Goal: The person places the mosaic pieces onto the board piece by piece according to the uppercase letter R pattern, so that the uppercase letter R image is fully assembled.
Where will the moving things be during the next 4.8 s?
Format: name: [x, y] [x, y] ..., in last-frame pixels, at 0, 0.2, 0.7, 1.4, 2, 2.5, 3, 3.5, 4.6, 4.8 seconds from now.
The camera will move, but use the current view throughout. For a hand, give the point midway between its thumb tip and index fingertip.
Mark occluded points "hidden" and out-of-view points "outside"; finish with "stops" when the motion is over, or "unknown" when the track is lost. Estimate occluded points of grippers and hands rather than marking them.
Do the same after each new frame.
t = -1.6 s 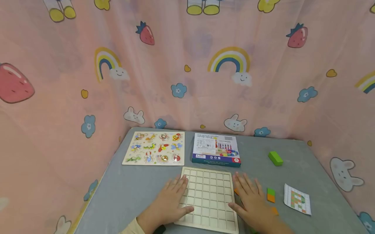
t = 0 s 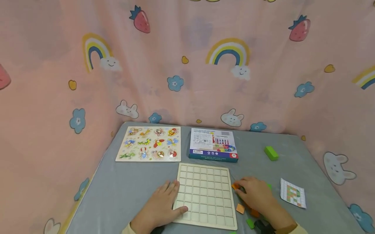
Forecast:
orange square tile: [236, 187] [236, 187] [224, 181] [199, 177] [196, 175] stops
green square tile: [246, 185] [246, 185] [246, 185] [246, 185] [246, 185] [246, 185] [246, 186] [219, 179] [203, 176] [203, 176]
right hand: [239, 188] [237, 188] [229, 184] [205, 180] [209, 175] [245, 182] [249, 187] [224, 181] [224, 183] [247, 186]

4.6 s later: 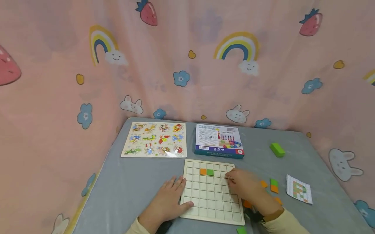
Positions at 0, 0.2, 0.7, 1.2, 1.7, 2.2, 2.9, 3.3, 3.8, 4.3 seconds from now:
orange square tile: [264, 184] hidden hidden hidden [224, 174] [217, 173] stops
right hand: [231, 179] [253, 182] [266, 187] unknown

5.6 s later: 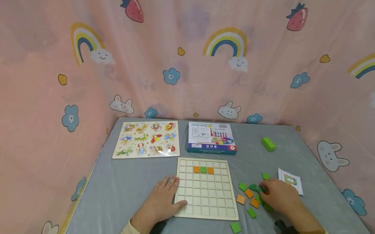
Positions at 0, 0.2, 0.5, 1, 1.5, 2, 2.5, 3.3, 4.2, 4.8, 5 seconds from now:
dark green quarter-circle tile: [253, 187] [254, 187] [248, 184] [231, 178] [224, 175] [218, 172] stops
right hand: [263, 190] [259, 188] [250, 185] [234, 179] [228, 177] [224, 174] [223, 174] [227, 182] [262, 191] [271, 192] [271, 195]

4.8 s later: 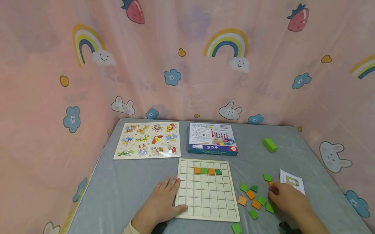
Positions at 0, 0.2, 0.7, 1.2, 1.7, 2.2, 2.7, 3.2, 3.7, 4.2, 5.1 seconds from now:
green square tile: [270, 208] [270, 208] [270, 208] [267, 206] [265, 203] [235, 191] [206, 179] [196, 176] stops
green square tile: [262, 200] [262, 200] [262, 200] [262, 200] [262, 200] [262, 200] [262, 200] [262, 200] [262, 200] [262, 200] [254, 197]
orange square tile: hidden hidden [272, 198] [271, 200] [263, 196] stops
right hand: [273, 193] [273, 197] [274, 201] [271, 203] [266, 200] unknown

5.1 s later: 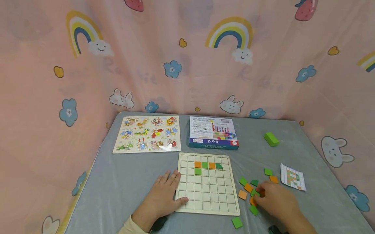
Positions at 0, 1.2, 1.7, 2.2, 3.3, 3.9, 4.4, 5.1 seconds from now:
green square tile: [255, 193] [219, 173] stops
orange square tile: [248, 188] hidden hidden hidden [242, 183] [212, 182] [198, 178] [198, 178]
right hand: [259, 195] [225, 177] [225, 176] [243, 180] [245, 186] [218, 186] [205, 183] [224, 175]

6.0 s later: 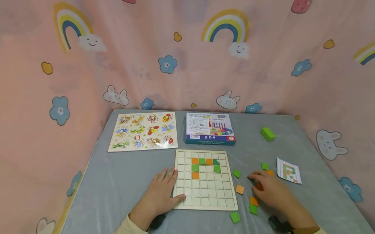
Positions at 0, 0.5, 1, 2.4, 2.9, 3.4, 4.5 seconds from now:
green square tile: [237, 174] [237, 174] [236, 173] [203, 176] stops
orange square tile: [259, 186] [259, 186] [259, 186] [259, 186] [259, 188] [259, 190] [217, 177]
right hand: [254, 182] [254, 182] [242, 177] [208, 180] [241, 182] [261, 190] [221, 178]

